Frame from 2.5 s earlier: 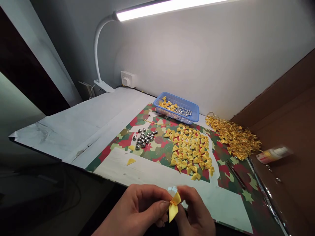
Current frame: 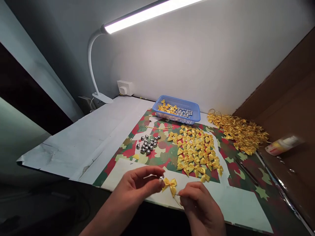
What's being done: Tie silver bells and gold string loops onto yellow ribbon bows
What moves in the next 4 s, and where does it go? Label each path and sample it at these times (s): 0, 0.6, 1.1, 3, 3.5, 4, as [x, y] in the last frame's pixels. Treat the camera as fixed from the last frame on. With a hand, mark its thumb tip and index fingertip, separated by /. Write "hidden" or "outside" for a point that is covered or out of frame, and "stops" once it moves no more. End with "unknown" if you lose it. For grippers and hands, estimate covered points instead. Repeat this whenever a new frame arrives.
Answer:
yellow ribbon bow: [170, 186] [174, 182] [174, 182] [169, 179] [169, 180] [166, 180]
silver bell: [161, 178] [175, 195] hidden [165, 185] [167, 191] [167, 191]
left hand: [161, 177]/[161, 174] [175, 198]/[179, 195] [171, 196]/[181, 201] [163, 188]/[167, 180] [162, 176]/[164, 179] [160, 175]/[166, 172]

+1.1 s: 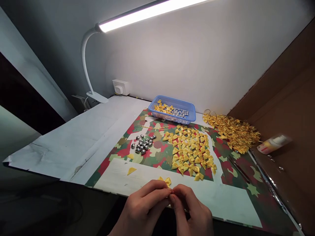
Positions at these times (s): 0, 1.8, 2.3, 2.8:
silver bell: hidden [160, 185] [161, 191] [161, 191]
left hand: [164, 195]/[174, 200] [158, 188]/[161, 180] [156, 176]/[158, 179] [154, 175]/[160, 172]

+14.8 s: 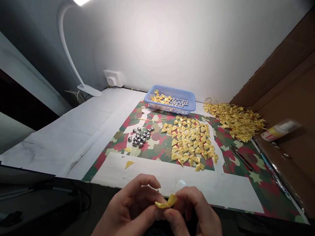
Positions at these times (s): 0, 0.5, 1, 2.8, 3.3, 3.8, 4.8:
yellow ribbon bow: hidden [170, 208] [170, 221] [166, 216] [170, 224] [164, 209] [165, 218]
silver bell: hidden [157, 192] hidden [165, 225] outside [162, 217] [161, 225]
needle with yellow thread: hidden hidden [181, 190] hidden [169, 199] [169, 200] [169, 202]

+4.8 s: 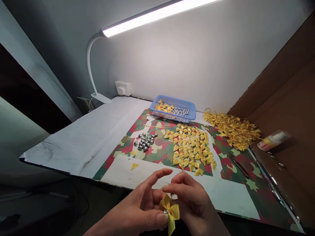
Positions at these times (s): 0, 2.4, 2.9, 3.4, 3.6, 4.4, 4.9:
yellow ribbon bow: [169, 210] hidden hidden hidden [165, 174] stops
needle with yellow thread: [173, 195] hidden hidden [167, 155] [167, 158] [168, 170] [168, 168]
gold string loop: hidden hidden hidden [166, 169] [169, 175] [163, 183] [163, 181]
left hand: [171, 215]/[175, 173] [166, 109]/[162, 111] [165, 137]/[161, 136] unknown

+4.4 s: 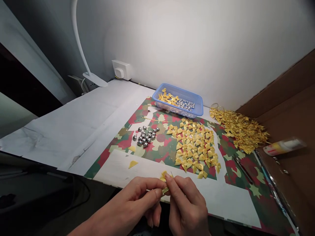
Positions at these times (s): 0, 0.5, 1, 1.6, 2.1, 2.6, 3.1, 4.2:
yellow ribbon bow: [164, 176] [164, 176] [164, 176] [164, 176] [164, 176] [164, 176] [164, 176] [168, 183]
needle with yellow thread: [172, 175] [172, 172] hidden hidden hidden hidden hidden [186, 183]
gold string loop: [165, 191] [166, 188] [168, 189] [168, 190] [171, 191] [168, 193] [164, 181] [167, 188]
left hand: [172, 185]/[171, 201] [172, 188]/[168, 205] [174, 190]/[170, 211] [173, 189]/[170, 203] [176, 189]/[172, 204] [166, 185]/[170, 197] [166, 171]/[163, 181] [165, 181]/[163, 197]
right hand: [175, 189]/[166, 175] [173, 191]/[166, 172] [174, 190]/[170, 193] [174, 187]/[174, 197] [176, 190]/[174, 196] [175, 187]/[172, 196] [177, 177]/[171, 181] [219, 161]/[212, 156]

